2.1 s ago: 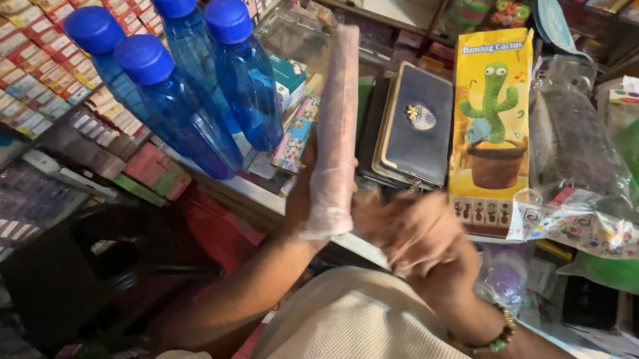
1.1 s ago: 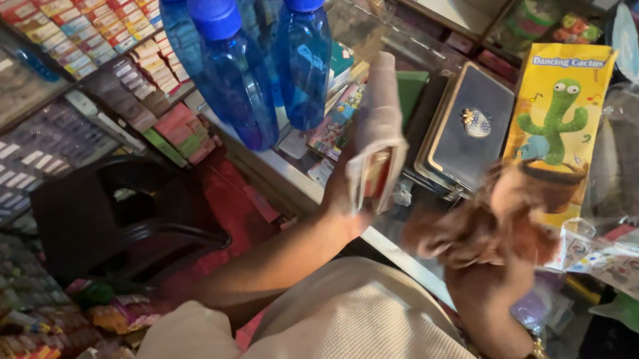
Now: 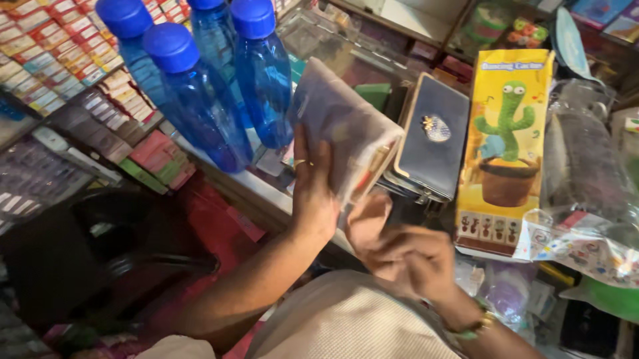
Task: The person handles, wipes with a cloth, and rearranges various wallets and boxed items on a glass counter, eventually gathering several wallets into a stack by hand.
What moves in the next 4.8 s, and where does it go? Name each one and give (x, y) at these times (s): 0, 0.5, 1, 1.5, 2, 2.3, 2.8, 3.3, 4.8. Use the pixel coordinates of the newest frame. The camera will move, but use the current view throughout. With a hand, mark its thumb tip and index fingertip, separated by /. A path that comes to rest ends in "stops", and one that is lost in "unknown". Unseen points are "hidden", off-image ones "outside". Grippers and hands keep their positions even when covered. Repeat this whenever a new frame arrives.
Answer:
pink wallet in translucent sleeve: (344, 130) (363, 148) (336, 171) (337, 215) (343, 213) (358, 227) (330, 239) (347, 242) (403, 115)
peach-brown cloth: (377, 237) (420, 232) (451, 222) (347, 165) (359, 174) (344, 136) (331, 173) (369, 177) (397, 253)
left hand: (321, 147)/(306, 125) (355, 189)/(305, 122) (326, 227)/(364, 204) (338, 248)/(368, 237) (335, 233)/(370, 228) (334, 226)/(366, 223) (306, 228)/(358, 224) (273, 256)/(355, 235) (413, 150)/(378, 80)
right hand: (405, 250)/(385, 257) (419, 212)/(418, 181) (429, 231)/(446, 186) (356, 232)/(357, 181) (363, 237)/(362, 189) (372, 173)/(373, 123) (346, 203)/(345, 159) (396, 145)/(381, 137) (454, 176)/(450, 139)

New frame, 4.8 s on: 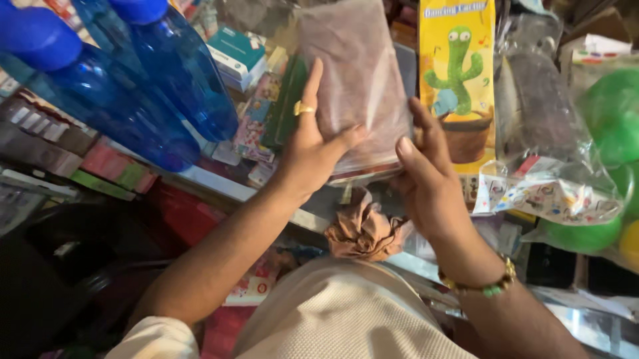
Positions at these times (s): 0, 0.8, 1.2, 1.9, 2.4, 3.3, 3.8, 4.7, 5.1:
pink wallet in translucent sleeve: (354, 90) (399, 87) (394, 86) (370, 63) (376, 74) (246, 189) (243, 182) (255, 169) (261, 170)
navy wallet with strawberry emblem: (407, 75) hidden hidden outside (388, 3) (277, 177) (274, 169) (288, 151) (295, 161)
slim black wallet: hidden hidden hidden hidden outside (310, 194) (309, 188) (317, 163) (328, 177)
brown patterned wallet: hidden hidden hidden hidden hidden (350, 91) (362, 75) (345, 126) (332, 145)
left hand: (369, 128)/(323, 53) (389, 87)/(382, 90) (393, 98)/(376, 77) (339, 123)/(347, 90) (336, 135)/(347, 106) (222, 200)/(258, 187) (215, 189)/(254, 177) (222, 182)/(271, 166) (231, 176)/(279, 164)
right hand: (412, 151)/(408, 111) (418, 116)/(408, 109) (411, 123)/(401, 117) (352, 124)/(369, 63) (348, 135)/(362, 103) (337, 167)/(335, 98) (387, 90)/(389, 76) (346, 191)/(371, 138) (334, 206)/(350, 167)

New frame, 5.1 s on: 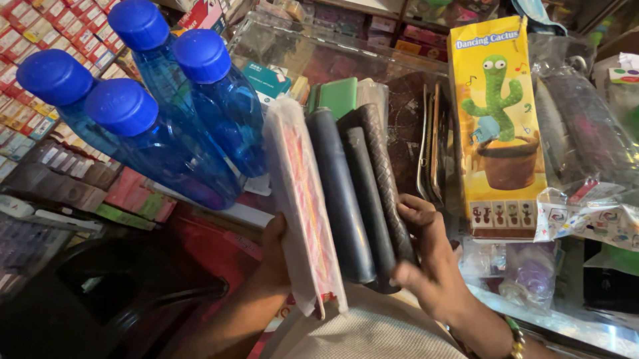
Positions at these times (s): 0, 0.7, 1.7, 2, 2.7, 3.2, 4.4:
pink wallet in translucent sleeve: (304, 207) (360, 138) (402, 92) (434, 111) (366, 228) (257, 289) (136, 177)
navy wallet with strawberry emblem: (340, 197) (371, 82) (373, 77) (374, 75) (301, 206) (180, 297) hidden
slim black wallet: (371, 209) (378, 65) hidden hidden hidden hidden hidden
brown patterned wallet: (385, 184) (392, 42) hidden hidden hidden hidden hidden
left hand: (277, 217)/(319, 198) (333, 180)/(342, 123) (390, 82)/(393, 88) (384, 120)/(382, 96) (359, 293)/(285, 206) (230, 353)/(229, 309) (105, 166)/(143, 165)
right hand: (400, 249)/(405, 204) (356, 193)/(372, 120) (426, 84)/(399, 103) (466, 131)/(452, 120) (412, 267)/(387, 221) (293, 281)/(275, 261) (135, 176)/(171, 147)

